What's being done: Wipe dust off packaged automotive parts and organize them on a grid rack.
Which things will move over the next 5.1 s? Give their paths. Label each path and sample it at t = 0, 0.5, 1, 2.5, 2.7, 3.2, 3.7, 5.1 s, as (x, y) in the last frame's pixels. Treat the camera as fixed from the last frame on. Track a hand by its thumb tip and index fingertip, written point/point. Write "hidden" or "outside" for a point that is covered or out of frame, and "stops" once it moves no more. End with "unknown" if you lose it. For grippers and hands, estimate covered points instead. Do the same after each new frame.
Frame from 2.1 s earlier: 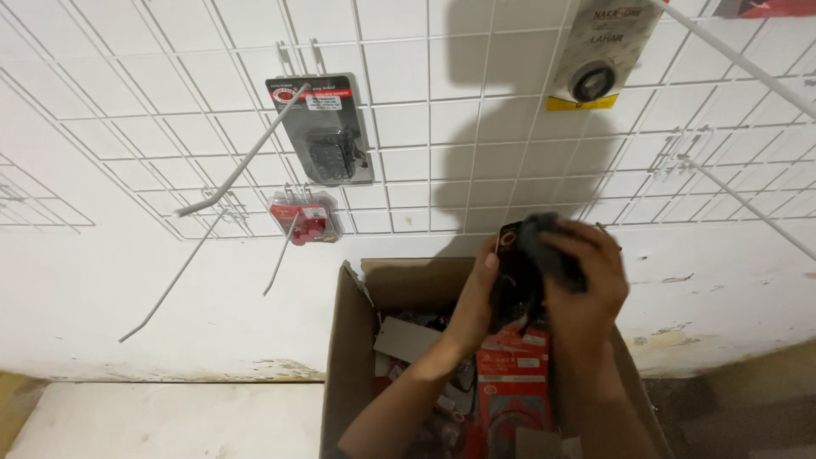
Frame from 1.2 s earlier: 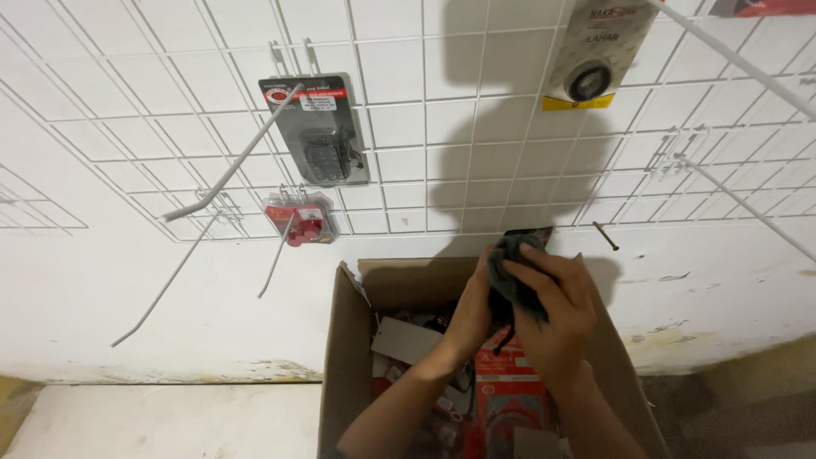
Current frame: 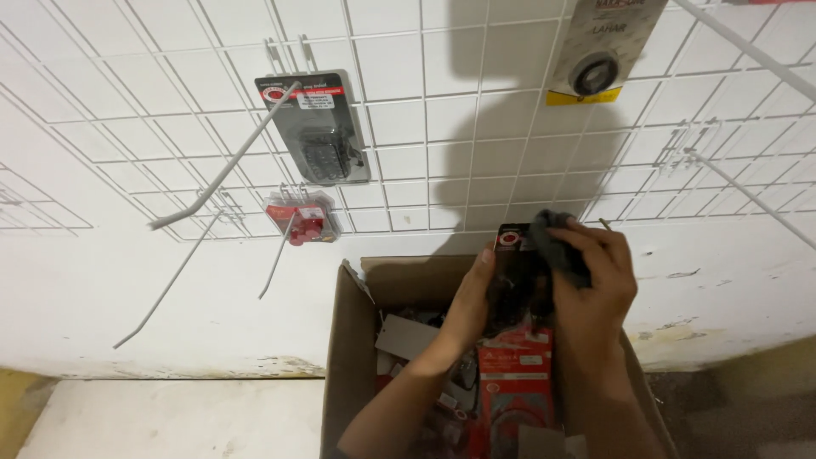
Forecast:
dark gray and yellow cloth: (557, 249) (516, 272) (569, 268) (470, 312) (503, 276) (509, 291) (560, 270) (513, 282)
gray blister pack of black springs: (518, 275) (516, 269) (502, 264) (486, 250) (486, 259) (499, 270) (497, 270) (471, 258)
left hand: (486, 261)/(498, 246) (487, 251)/(522, 240) (490, 253)/(502, 228) (475, 269)/(484, 237) (475, 272)/(490, 259) (479, 271)/(503, 249) (489, 255)/(509, 238) (449, 267)/(460, 252)
right hand: (549, 260)/(555, 233) (519, 292)/(513, 265) (582, 263)/(598, 227) (449, 339)/(452, 297) (497, 292)/(498, 264) (504, 307)/(499, 275) (538, 266)/(553, 249) (504, 290)/(507, 264)

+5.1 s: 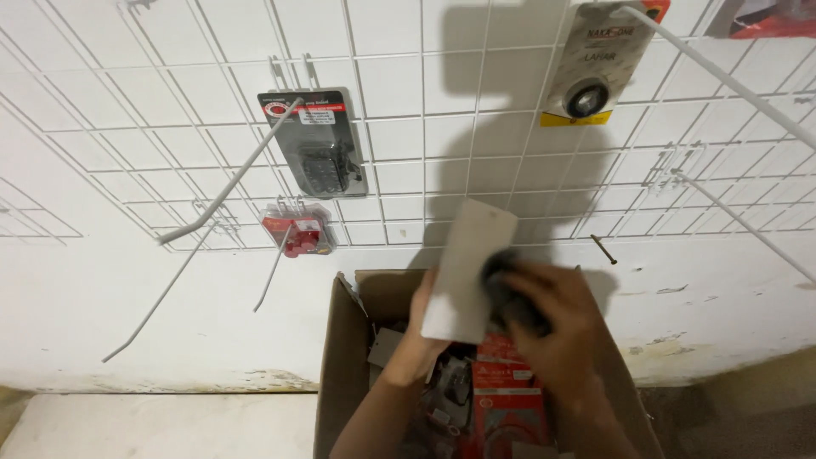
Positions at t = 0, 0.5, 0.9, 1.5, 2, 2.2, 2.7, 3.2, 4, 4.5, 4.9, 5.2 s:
dark gray and yellow cloth: (510, 296) (473, 328) (486, 321) (499, 310) (528, 260) (488, 316) (550, 257) (509, 299) (469, 347) (493, 309) (486, 362) (443, 428)
gray blister pack of black springs: (468, 270) (447, 259) (429, 265) (493, 279) (509, 296) (475, 267) (499, 293) (474, 269) (487, 261) (480, 270) (461, 256) (450, 233)
left hand: (446, 280)/(456, 265) (451, 280)/(429, 245) (433, 291)/(423, 259) (467, 279)/(487, 248) (504, 290)/(520, 264) (449, 270)/(458, 245) (484, 275)/(509, 262) (462, 276)/(466, 248) (476, 290)/(472, 247) (459, 261)/(466, 245) (441, 244)/(453, 216) (444, 264)/(429, 219)
right hand: (500, 303)/(504, 278) (475, 349)/(464, 316) (490, 340)/(486, 307) (504, 329)/(497, 293) (512, 267)/(523, 242) (480, 337)/(477, 303) (545, 251)/(546, 238) (508, 320)/(499, 297) (487, 374)/(456, 344) (494, 333)/(482, 296) (479, 329)/(480, 317) (451, 352)/(451, 324)

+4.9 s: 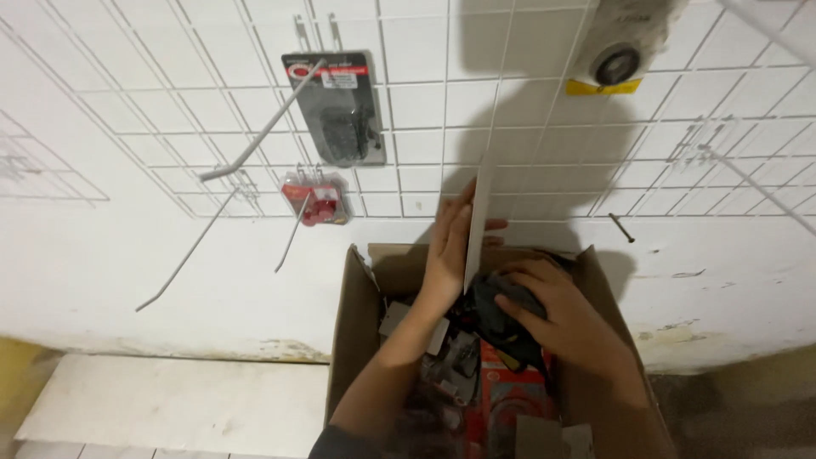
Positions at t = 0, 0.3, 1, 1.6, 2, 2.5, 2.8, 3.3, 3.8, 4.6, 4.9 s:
dark gray and yellow cloth: (505, 319) (460, 379) (460, 379) (460, 379) (460, 379) (460, 379) (460, 379) (460, 379) (460, 379) (512, 362) (562, 282)
gray blister pack of black springs: (478, 227) (457, 210) (339, 237) (200, 254) (237, 240) (306, 144) (324, 124) (324, 111) (370, 113) stops
left hand: (463, 207)/(475, 181) (466, 224)/(454, 179) (350, 249)/(301, 182) (246, 247)/(176, 174) (268, 235)/(212, 164) (325, 149)/(278, 92) (335, 132)/(292, 82) (337, 126)/(286, 79) (504, 274)/(511, 247) (456, 294)/(458, 298) (474, 279)/(483, 272)
right hand: (497, 291)/(498, 282) (467, 316)/(467, 291) (423, 226)/(427, 157) (324, 222)/(304, 109) (335, 215)/(316, 102) (363, 138)/(358, 61) (370, 124)/(373, 53) (377, 122)/(384, 53) (494, 283)/(502, 275) (509, 355)/(474, 311) (563, 300)/(569, 234)

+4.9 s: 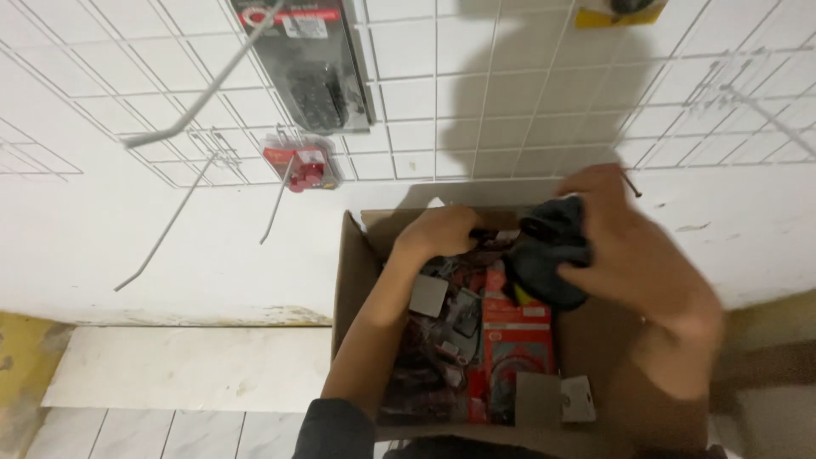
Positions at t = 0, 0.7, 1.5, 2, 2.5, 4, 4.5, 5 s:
dark gray and yellow cloth: (551, 255) (494, 128) (550, 46) (495, 175) (526, 100) (504, 116) (449, 219) (431, 227)
clear parts bag with black header card: (491, 238) (483, 167) (489, 174) (489, 176) (487, 178) (460, 172) (450, 175) (447, 179)
left hand: (467, 241)/(477, 233) (464, 175)/(475, 146) (455, 158)/(478, 113) (451, 159)/(484, 116) (448, 156)/(485, 115) (405, 155)/(429, 105) (387, 148)/(421, 118) (391, 159)/(415, 108)
right hand: (560, 261)/(568, 188) (464, 237)/(473, 188) (524, 205)/(529, 177) (479, 262)/(482, 220) (509, 224)/(515, 192) (525, 230)/(533, 196) (466, 285)/(467, 263) (473, 276)/(488, 246)

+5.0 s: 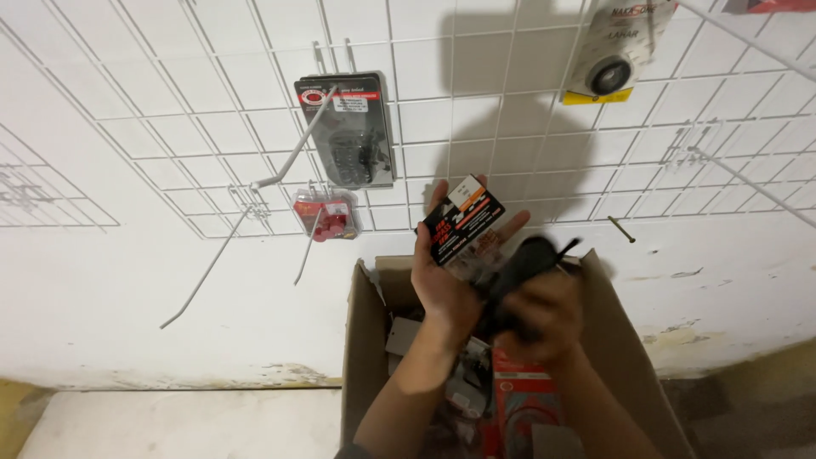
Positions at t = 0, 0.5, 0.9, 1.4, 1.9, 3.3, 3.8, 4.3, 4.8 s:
dark gray and yellow cloth: (520, 283) (534, 278) (576, 278) (523, 286) (550, 263) (552, 255) (524, 295) (552, 268) (533, 290)
clear parts bag with black header card: (472, 240) (478, 239) (473, 236) (513, 245) (512, 246) (496, 239) (507, 246) stops
left hand: (422, 222)/(442, 180) (421, 218)/(443, 173) (421, 226)/(450, 193) (470, 222)/(495, 219) (476, 221)/(502, 220) (453, 208)/(500, 199) (464, 238)/(492, 231) (477, 225)/(501, 221) (471, 229)/(496, 228)
right hand: (495, 330)/(508, 300) (517, 293)/(533, 275) (566, 294)/(583, 264) (514, 298)/(512, 270) (542, 267)/(549, 244) (536, 285)/(545, 265) (513, 316)/(516, 288) (545, 269)/(548, 244) (518, 297)/(525, 261)

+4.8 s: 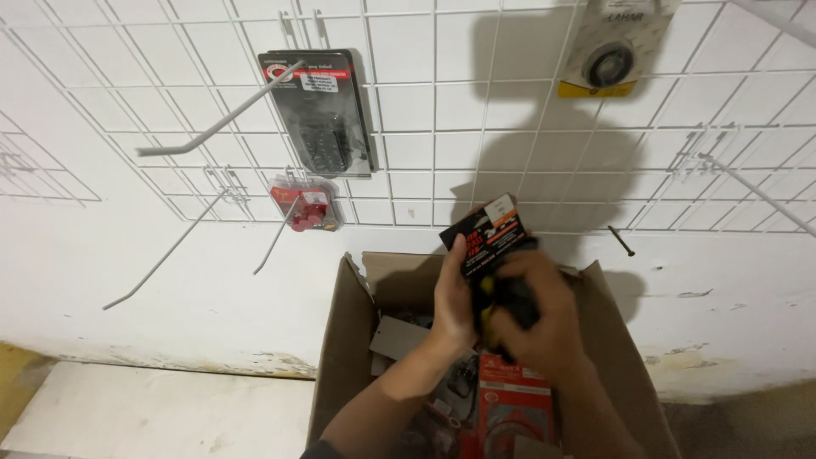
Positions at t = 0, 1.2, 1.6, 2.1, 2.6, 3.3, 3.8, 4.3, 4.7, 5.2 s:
dark gray and yellow cloth: (507, 303) (585, 267) (512, 270) (495, 284) (516, 278) (514, 283) (504, 276) (506, 278) (519, 268) (495, 291)
clear parts bag with black header card: (493, 255) (487, 232) (489, 232) (488, 231) (488, 229) (474, 230) (457, 229) (462, 220) (489, 231) (495, 232)
left hand: (449, 233)/(477, 234) (475, 208)/(485, 210) (461, 211)/(501, 215) (450, 218)/(494, 219) (438, 206)/(504, 212) (423, 204)/(496, 205) (409, 220)/(462, 207) (409, 214)/(482, 201) (451, 212)/(502, 215) (460, 222)/(502, 224)
right hand: (492, 310)/(502, 271) (583, 271)/(613, 235) (504, 285)/(506, 251) (475, 305)/(476, 274) (504, 297)/(508, 266) (511, 298)/(511, 295) (503, 334)/(492, 279) (509, 311)/(514, 266) (506, 282)/(510, 253) (483, 327)/(490, 290)

